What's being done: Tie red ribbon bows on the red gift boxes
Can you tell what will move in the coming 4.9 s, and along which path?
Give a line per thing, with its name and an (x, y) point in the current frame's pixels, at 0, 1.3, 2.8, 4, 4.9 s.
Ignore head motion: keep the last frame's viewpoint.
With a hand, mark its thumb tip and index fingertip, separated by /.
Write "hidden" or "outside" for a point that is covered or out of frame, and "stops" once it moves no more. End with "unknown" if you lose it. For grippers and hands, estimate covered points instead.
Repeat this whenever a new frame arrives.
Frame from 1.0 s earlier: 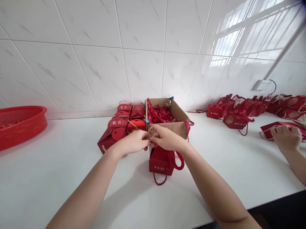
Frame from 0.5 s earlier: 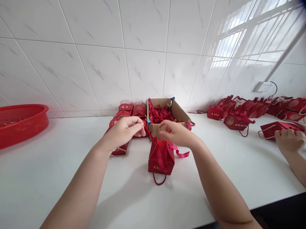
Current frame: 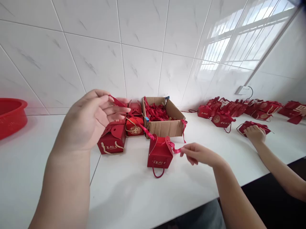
red satin ribbon: (157, 139) (156, 133) (162, 134) stops
left hand: (110, 101)/(112, 101) (130, 88)/(126, 78) (140, 88)/(139, 84) (144, 88)/(140, 87) (159, 97)/(154, 94)
right hand: (179, 148)/(181, 157) (178, 106)/(177, 108) (184, 101)/(183, 106) (179, 102)/(179, 106) (178, 103)/(175, 104)

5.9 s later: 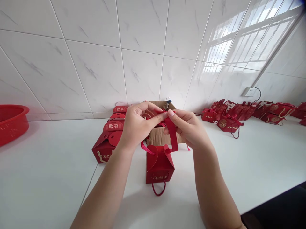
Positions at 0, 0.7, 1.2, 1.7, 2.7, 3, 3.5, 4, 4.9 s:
red satin ribbon: (167, 124) (163, 122) (165, 120) (167, 120) (158, 129) (162, 128) (166, 123) (159, 146) (159, 155)
left hand: (171, 116)/(164, 114) (168, 111)/(159, 116) (168, 115)/(166, 113) (169, 116)/(165, 116) (161, 115)/(159, 129) (157, 124)/(166, 132) (153, 120)/(159, 125) (109, 148)/(116, 151) (98, 165)/(102, 166)
right hand: (169, 112)/(164, 120) (164, 119)/(165, 125) (169, 113)/(167, 120) (170, 110)/(164, 116) (168, 124)/(164, 128) (167, 122)/(163, 127) (177, 114)/(169, 116) (200, 141)/(196, 144) (208, 163)/(208, 168)

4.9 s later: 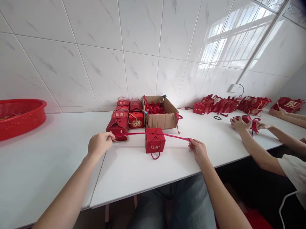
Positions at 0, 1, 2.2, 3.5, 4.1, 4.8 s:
red gift box with red cord handle: (155, 141) (155, 141) (155, 146) stops
red satin ribbon: (154, 134) (155, 131) (156, 140) (161, 134) (159, 134) (154, 136)
left hand: (111, 140)/(114, 141) (152, 131)/(144, 135) (152, 138)/(143, 140) (158, 131)/(159, 132) (156, 126)/(155, 130) (151, 134)/(140, 136)
right hand: (189, 138)/(190, 142) (158, 132)/(165, 136) (166, 140)/(171, 143) (159, 134)/(158, 133) (158, 134)/(159, 135) (157, 137)/(157, 138)

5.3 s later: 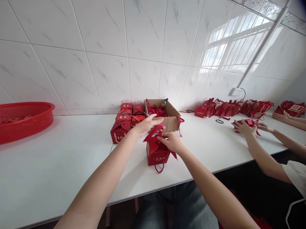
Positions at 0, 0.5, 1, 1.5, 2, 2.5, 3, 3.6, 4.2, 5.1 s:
red satin ribbon: (155, 135) (156, 142) (155, 143) (155, 141) (155, 141) (157, 140) (158, 141) (157, 141) (156, 143) (155, 149)
left hand: (163, 120)/(160, 115) (157, 136)/(154, 139) (157, 141)/(155, 139) (156, 140)/(153, 138) (155, 139)/(153, 137) (156, 142)/(156, 143) (155, 142)/(155, 144) (153, 138)/(154, 137) (154, 138)/(155, 138) (153, 140)/(154, 142)
right hand: (157, 139)/(158, 144) (156, 140)/(160, 145) (157, 139)/(157, 140) (158, 141)/(156, 142) (156, 140)/(155, 145) (158, 139)/(155, 143) (157, 144)/(157, 143) (159, 146)/(157, 145) (158, 150)/(156, 145) (167, 153)/(166, 153)

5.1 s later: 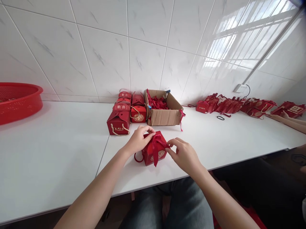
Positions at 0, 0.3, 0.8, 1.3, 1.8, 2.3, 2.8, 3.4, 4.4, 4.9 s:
left hand: (155, 133)/(155, 135) (155, 133)/(155, 135) (155, 133)/(155, 135) (153, 134)/(154, 136) (150, 133)/(150, 135) (154, 136)/(152, 139) (154, 134)/(155, 138) (155, 135)/(154, 138) (158, 137)/(145, 142) (157, 136)/(145, 142)
right hand: (169, 149)/(167, 148) (170, 148)/(168, 148) (162, 139)/(156, 134) (165, 139)/(153, 139) (166, 141)/(154, 144) (162, 138)/(161, 138) (159, 135)/(159, 135) (158, 133)/(165, 139) (163, 136)/(167, 141) (165, 136)/(171, 142)

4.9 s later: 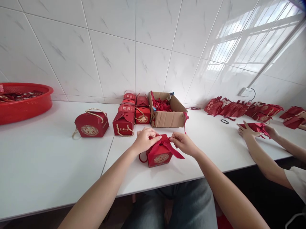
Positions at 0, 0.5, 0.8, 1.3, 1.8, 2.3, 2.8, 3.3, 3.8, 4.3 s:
left hand: (161, 137)/(149, 143) (161, 137)/(155, 140) (160, 134)/(156, 141) (159, 134)/(156, 141) (158, 130)/(155, 139) (158, 132)/(151, 141) (157, 130)/(150, 140) (165, 140)/(157, 144) (166, 142)/(151, 144) (165, 136)/(156, 141)
right hand: (170, 138)/(175, 143) (170, 140)/(170, 137) (171, 139)/(171, 137) (168, 142)/(173, 146) (158, 137)/(168, 143) (158, 140)/(167, 144) (162, 137)/(169, 143) (166, 131)/(173, 139) (167, 133)/(171, 140) (178, 135)/(172, 132)

